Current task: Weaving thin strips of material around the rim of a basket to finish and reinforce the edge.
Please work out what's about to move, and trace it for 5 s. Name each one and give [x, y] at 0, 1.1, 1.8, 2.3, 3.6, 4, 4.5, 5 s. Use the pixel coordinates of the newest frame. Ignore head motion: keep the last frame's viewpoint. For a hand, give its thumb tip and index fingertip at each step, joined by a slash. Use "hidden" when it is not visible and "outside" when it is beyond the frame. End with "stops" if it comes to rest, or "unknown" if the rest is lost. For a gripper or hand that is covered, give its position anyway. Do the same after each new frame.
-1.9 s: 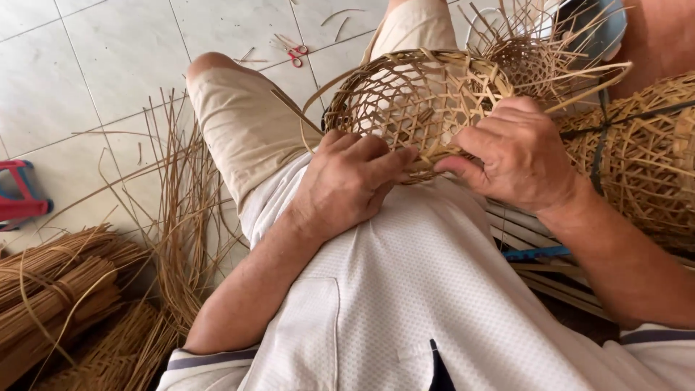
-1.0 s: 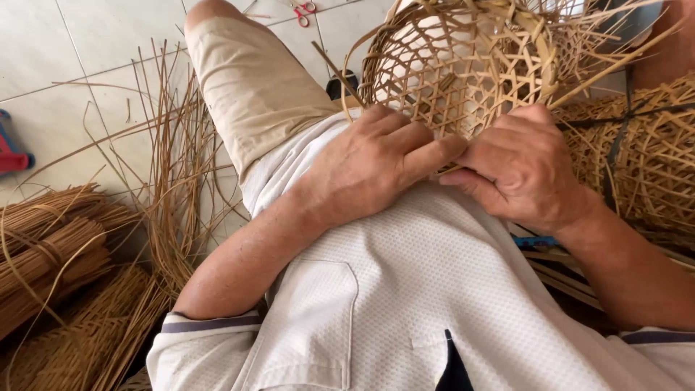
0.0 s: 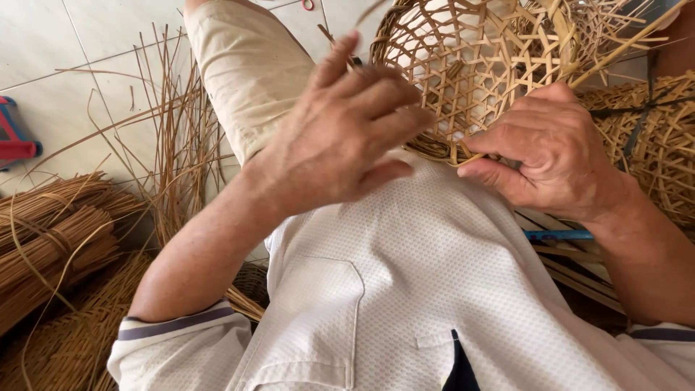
small round open-weave basket: [475, 65] [460, 40] [434, 46] [430, 49] [452, 37] [453, 64] [438, 88] [439, 93]
long thin binding strip: [628, 46] outside outside [526, 6] [436, 43] [464, 53] outside [425, 29]
left hand: [425, 167]/[432, 115] [441, 124]/[443, 118] [337, 88]/[359, 106] [384, 118]/[389, 137] outside outside [397, 87]/[401, 73] [437, 145]/[437, 107]
right hand: [460, 168]/[475, 157] [470, 116]/[465, 78] [461, 76]/[459, 53] [462, 78]/[451, 80] [423, 103]/[471, 89] [472, 94]/[493, 86] [469, 103]/[500, 102] [454, 140]/[465, 119]

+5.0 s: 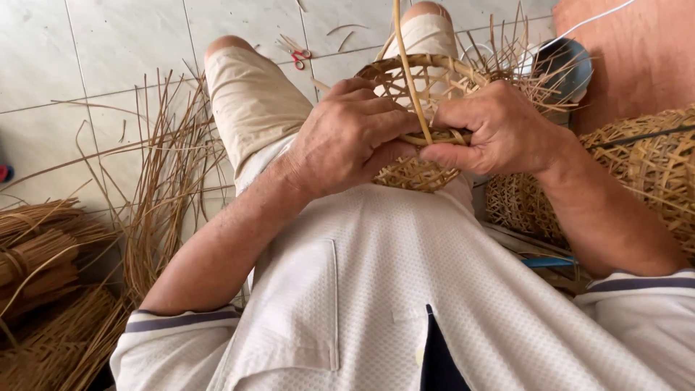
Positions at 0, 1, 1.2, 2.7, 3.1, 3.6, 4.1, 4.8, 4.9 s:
small round open-weave basket: [419, 117] [439, 117] [432, 119] [413, 114] [417, 111] [410, 123] [394, 152] [406, 124] [405, 120]
long thin binding strip: [408, 71] [365, 43] [378, 49] [427, 74] [397, 46] [454, 99] [368, 93] [413, 72] [419, 69]
left hand: [417, 156]/[418, 126] [423, 108]/[413, 115] [425, 107]/[412, 113] [400, 24]/[430, 13] outside/[404, 8] [423, 92]/[407, 101] [383, 149]/[399, 142] [401, 122]/[417, 120] [403, 126]/[419, 119]
right hand: [429, 158]/[439, 142] [525, 79]/[492, 73] [449, 138]/[449, 121] [441, 128]/[465, 136] [438, 140]/[457, 137] [437, 142]/[456, 139] [412, 178]/[433, 164] [435, 150]/[450, 144] [428, 147]/[448, 139]

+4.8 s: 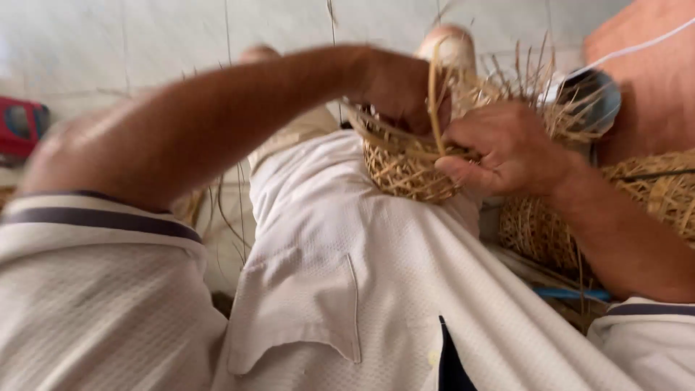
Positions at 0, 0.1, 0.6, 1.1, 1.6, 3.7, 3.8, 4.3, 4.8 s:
small round open-weave basket: [421, 139] [421, 135] [417, 138] [419, 128] [428, 136] [387, 56] [352, 91] [297, 127] [289, 134]
long thin binding strip: [433, 92] [439, 90] [434, 90] [434, 94] [438, 87] [102, 280] [128, 325] outside outside
left hand: [416, 137]/[432, 137] [419, 140]/[434, 136] [415, 148]/[420, 148] [432, 147]/[442, 157] [400, 147]/[427, 75] [7, 261]/outside [24, 262]/outside [297, 209]/[281, 188] [294, 204]/[293, 219]
right hand: [448, 166]/[462, 163] [440, 162]/[460, 157] [435, 165]/[450, 157] [441, 167]/[447, 154] [455, 151]/[473, 155] [393, 122]/[407, 94] [362, 155]/[373, 125] [310, 193]/[325, 164] [313, 186]/[314, 163]

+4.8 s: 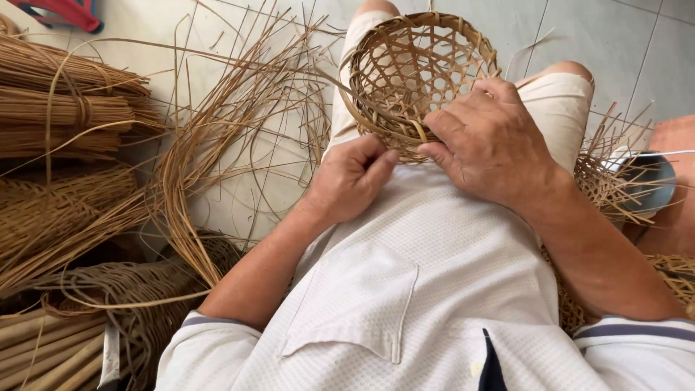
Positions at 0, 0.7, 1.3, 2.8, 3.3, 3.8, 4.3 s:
small round open-weave basket: [421, 85] [444, 78] [448, 81] [418, 77] [413, 76] [414, 61] [417, 85]
long thin binding strip: [141, 303] [419, 142] [422, 128] [155, 261] [144, 258] [191, 102] [169, 122]
left hand: [394, 157]/[384, 171] [399, 159]/[382, 172] [410, 160]/[388, 169] [407, 176]/[378, 191] [379, 147]/[363, 144] [401, 143]/[392, 130] [389, 121]/[374, 120]
right hand: [420, 147]/[429, 124] [423, 152]/[436, 133] [435, 145]/[442, 126] [422, 142]/[432, 128] [420, 111]/[433, 107] [419, 124]/[400, 99] [414, 122]/[409, 100]

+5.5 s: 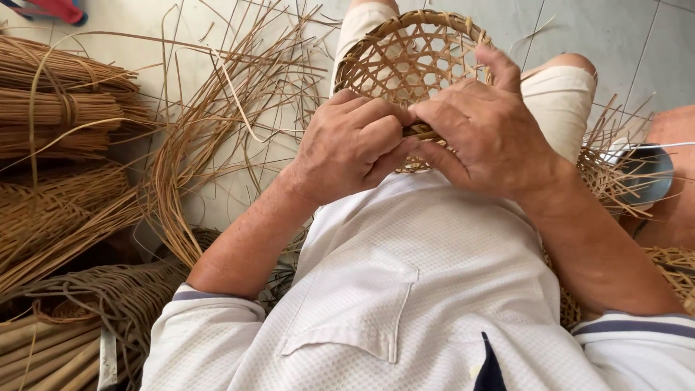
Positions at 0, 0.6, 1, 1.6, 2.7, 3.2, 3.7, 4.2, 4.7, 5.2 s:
small round open-weave basket: [415, 85] [413, 82] [411, 91] [413, 83] [414, 84] [406, 83] [454, 98] [451, 94] [437, 89] [429, 91]
long thin binding strip: [237, 100] [312, 127] [405, 170] [346, 202] [219, 185] [233, 202] [225, 194] [240, 165] [260, 176] [244, 184]
left hand: [418, 140]/[391, 143] [419, 151]/[395, 161] [391, 201]/[370, 199] [396, 143]/[404, 110] [422, 149]/[424, 127] [411, 139]/[411, 118] [426, 180]/[452, 160] [458, 189]/[464, 177] [444, 183]/[438, 156] [445, 169]/[436, 143]
right hand: [404, 147]/[414, 116] [409, 144]/[425, 128] [416, 128]/[429, 127] [409, 132]/[424, 129] [424, 118]/[429, 131] [399, 197]/[389, 189] [544, 64]/[496, 19] [491, 55]/outside [510, 139]/[515, 104] [488, 157]/[491, 100]

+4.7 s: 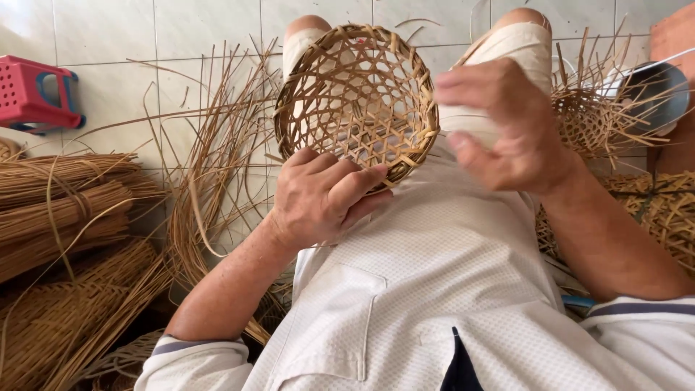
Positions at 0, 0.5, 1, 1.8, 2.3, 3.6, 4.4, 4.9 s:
small round open-weave basket: [356, 106] [347, 113] [350, 120] [336, 109] [331, 110] [344, 115] [355, 119] [359, 119]
long thin binding strip: [208, 244] [199, 254] [166, 252] [300, 235] [310, 267] [289, 236] [239, 264] [403, 112]
left hand: [394, 194]/[379, 170] [389, 181]/[372, 158] [390, 215]/[390, 182] [360, 169]/[364, 139] [351, 164]/[351, 123] [361, 180]/[368, 152] [390, 201]/[383, 163] [409, 188]/[379, 180]
right hand: [448, 130]/[436, 98] [439, 150]/[409, 103] [398, 209]/[386, 166] [359, 206]/[348, 204] [388, 213]/[388, 208] [423, 207]/[413, 203] [407, 119]/[412, 125] [392, 109]/[416, 109]

